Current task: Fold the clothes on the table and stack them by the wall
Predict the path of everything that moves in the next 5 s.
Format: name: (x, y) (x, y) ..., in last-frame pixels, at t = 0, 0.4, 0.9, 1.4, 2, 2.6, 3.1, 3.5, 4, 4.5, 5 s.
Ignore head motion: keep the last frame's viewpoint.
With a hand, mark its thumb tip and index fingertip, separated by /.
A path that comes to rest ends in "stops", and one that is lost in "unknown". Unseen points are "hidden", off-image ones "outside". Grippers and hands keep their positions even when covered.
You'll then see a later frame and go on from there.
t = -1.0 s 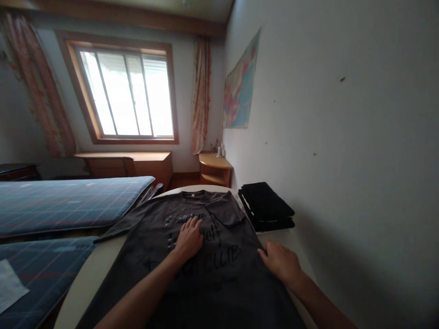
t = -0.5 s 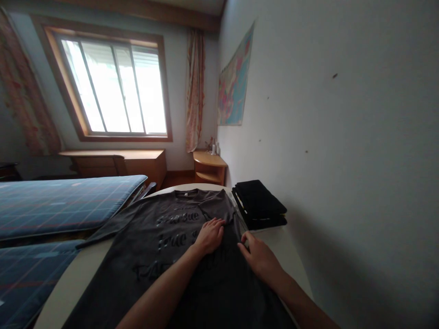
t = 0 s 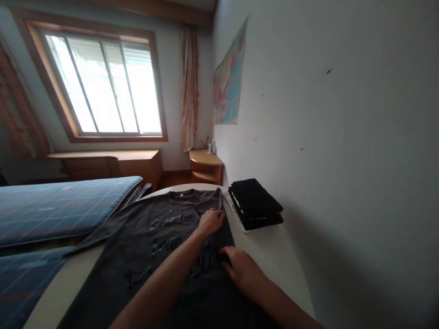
dark gray printed T-shirt: (165, 259) (164, 260) (161, 263) (160, 265) (156, 271) (162, 265) (168, 256) (186, 254) (189, 257) (181, 255) (181, 254)
left hand: (224, 214)/(225, 213) (217, 211)/(220, 205) (191, 224)/(194, 215) (194, 226)/(196, 218) (193, 238)/(195, 227) (202, 223)/(212, 216) (219, 221)/(218, 215) (227, 218)/(229, 215) (171, 215)/(169, 209) (114, 225)/(107, 225) (116, 218)/(123, 209)
right hand: (226, 264)/(219, 256) (242, 317)/(225, 265) outside unknown

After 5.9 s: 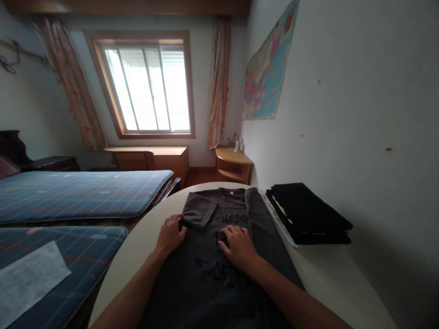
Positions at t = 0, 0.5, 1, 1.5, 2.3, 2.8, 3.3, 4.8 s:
dark gray printed T-shirt: (225, 255) (222, 250) (224, 246) (225, 245) (225, 238) (228, 241) (235, 244) (233, 244)
left hand: (182, 226)/(183, 216) (179, 224)/(181, 220) (178, 226)/(183, 224) (182, 224)/(183, 225) (181, 223)/(179, 221) (192, 223)/(196, 218) (221, 224)/(227, 220) (219, 243)/(218, 233)
right hand: (219, 241)/(219, 233) (196, 226)/(196, 226) (209, 205)/(211, 199) (208, 203)/(205, 201) (185, 205)/(190, 198) (191, 207)/(196, 196) (220, 200)/(216, 185) (221, 208)/(224, 203)

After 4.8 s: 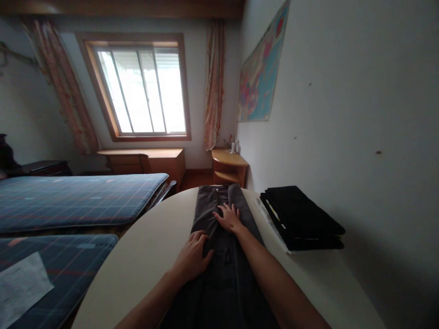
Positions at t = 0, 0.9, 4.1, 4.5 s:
dark gray printed T-shirt: (225, 252) (228, 274) (223, 260) (226, 270)
left hand: (211, 251)/(210, 240) outside/(225, 314) outside outside
right hand: (214, 213)/(218, 207) (231, 286)/(218, 271) (228, 228)/(223, 222) (251, 293)/(241, 272)

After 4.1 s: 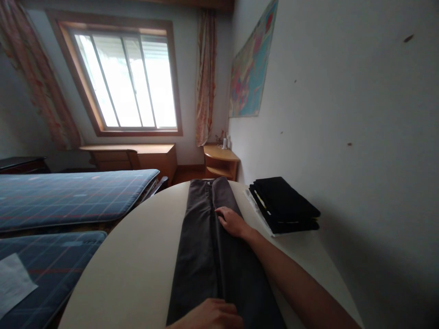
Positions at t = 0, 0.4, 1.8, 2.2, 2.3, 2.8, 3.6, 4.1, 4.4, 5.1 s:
dark gray printed T-shirt: (214, 247) (215, 252) (217, 261) (217, 263) (217, 263) (218, 266) (218, 259) (218, 248) (217, 246) (217, 250)
right hand: (219, 218)/(214, 212) (238, 272)/(230, 255) outside unknown

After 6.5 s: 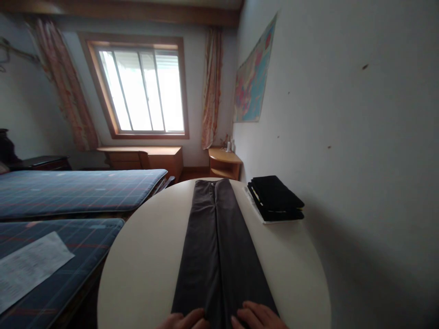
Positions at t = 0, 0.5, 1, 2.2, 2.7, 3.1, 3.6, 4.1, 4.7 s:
dark gray printed T-shirt: (219, 240) (220, 244) (220, 233) (218, 261) (218, 260) (219, 247) (216, 223) (217, 226) (216, 222)

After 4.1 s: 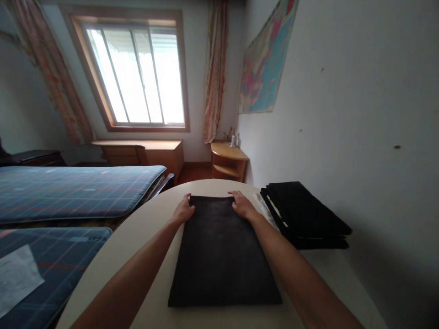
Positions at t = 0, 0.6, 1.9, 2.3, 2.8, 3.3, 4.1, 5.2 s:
dark gray printed T-shirt: (222, 247) (220, 243) (222, 264) (227, 312) (229, 309) (227, 305) outside (229, 320)
left hand: (193, 206)/(192, 194) (205, 215)/(206, 203) outside outside (220, 255)/(217, 234) (202, 250)/(200, 238) (194, 250)/(197, 235) (230, 238)/(231, 231)
right hand: (235, 203)/(227, 194) (220, 212)/(222, 203) outside outside (245, 251)/(244, 234) (246, 248)/(249, 239) (263, 244)/(260, 230) (263, 275)/(260, 246)

